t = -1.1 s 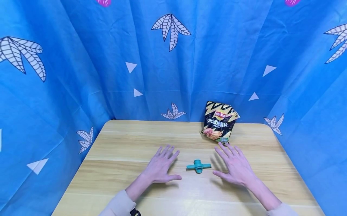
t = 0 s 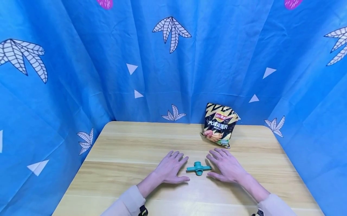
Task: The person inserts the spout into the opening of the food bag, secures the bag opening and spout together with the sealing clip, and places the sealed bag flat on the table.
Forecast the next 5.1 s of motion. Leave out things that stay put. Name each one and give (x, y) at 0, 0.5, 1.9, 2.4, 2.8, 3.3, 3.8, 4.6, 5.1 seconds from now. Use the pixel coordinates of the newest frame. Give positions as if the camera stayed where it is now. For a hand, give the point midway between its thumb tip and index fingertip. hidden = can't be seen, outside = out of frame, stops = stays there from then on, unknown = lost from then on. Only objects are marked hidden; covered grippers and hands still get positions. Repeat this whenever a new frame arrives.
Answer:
teal capped pour spout: (198, 167) (198, 167) (198, 168) (197, 168) (196, 167) (195, 168) (193, 169) stops
right hand: (205, 165) (205, 167) (204, 170) (203, 169) (202, 169) stops

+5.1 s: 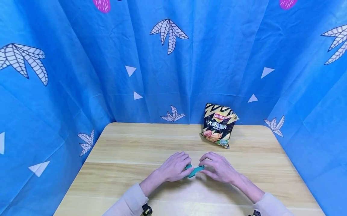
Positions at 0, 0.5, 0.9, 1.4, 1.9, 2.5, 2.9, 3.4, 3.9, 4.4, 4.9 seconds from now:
right hand: (199, 170) (199, 169) (199, 169) (200, 169) (200, 170) (200, 171) (201, 171) (202, 172) (202, 174) (202, 179) (202, 180)

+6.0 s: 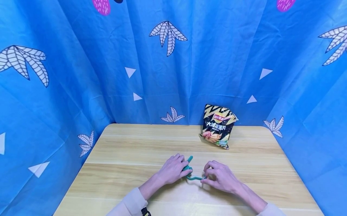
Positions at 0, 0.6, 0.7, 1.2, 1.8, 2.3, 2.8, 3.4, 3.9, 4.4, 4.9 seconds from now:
teal capped pour spout: (187, 170) (186, 172) (186, 171) (183, 169) (181, 169) stops
left hand: (187, 171) (186, 172) (186, 171) (183, 171) (181, 171) stops
right hand: (202, 183) (203, 185) (203, 185) (204, 185) (205, 183) (205, 181) (206, 174) (212, 152) (219, 134) (225, 119) (225, 109)

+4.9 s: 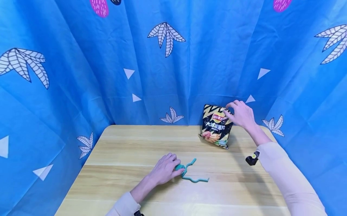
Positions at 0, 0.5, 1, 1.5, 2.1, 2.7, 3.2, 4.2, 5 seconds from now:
black and yellow chip bag: (217, 126) (217, 126) (217, 126) (217, 127) (216, 128) (217, 126) (215, 128) (210, 132) (206, 137)
right hand: (224, 109) (224, 109) (224, 109) (223, 111) (221, 113) (221, 113) (216, 116) (210, 120) (200, 123)

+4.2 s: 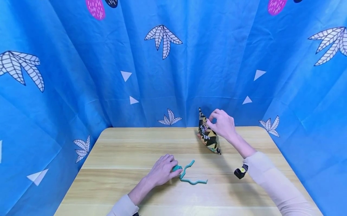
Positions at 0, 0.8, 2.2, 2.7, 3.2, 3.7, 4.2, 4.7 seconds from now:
black and yellow chip bag: (208, 133) (204, 138) (204, 137) (204, 136) (205, 136) (204, 137) (206, 141) (203, 137)
right hand: (207, 122) (198, 124) (198, 122) (202, 122) (203, 123) (203, 124) (203, 123) (203, 121)

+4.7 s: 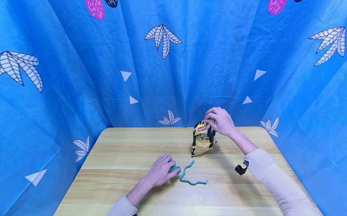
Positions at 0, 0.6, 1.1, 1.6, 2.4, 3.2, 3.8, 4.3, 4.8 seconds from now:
black and yellow chip bag: (203, 137) (197, 137) (194, 139) stops
teal capped pour spout: (175, 170) (174, 169) (173, 168) (174, 167) (172, 159) (171, 148) (171, 141) (174, 136) (177, 130)
left hand: (174, 171) (173, 171) (172, 170) (173, 170) (170, 162) (170, 150) (168, 143) (172, 137) (175, 132)
right hand: (203, 121) (197, 123) (193, 126) (196, 127) (201, 129) stops

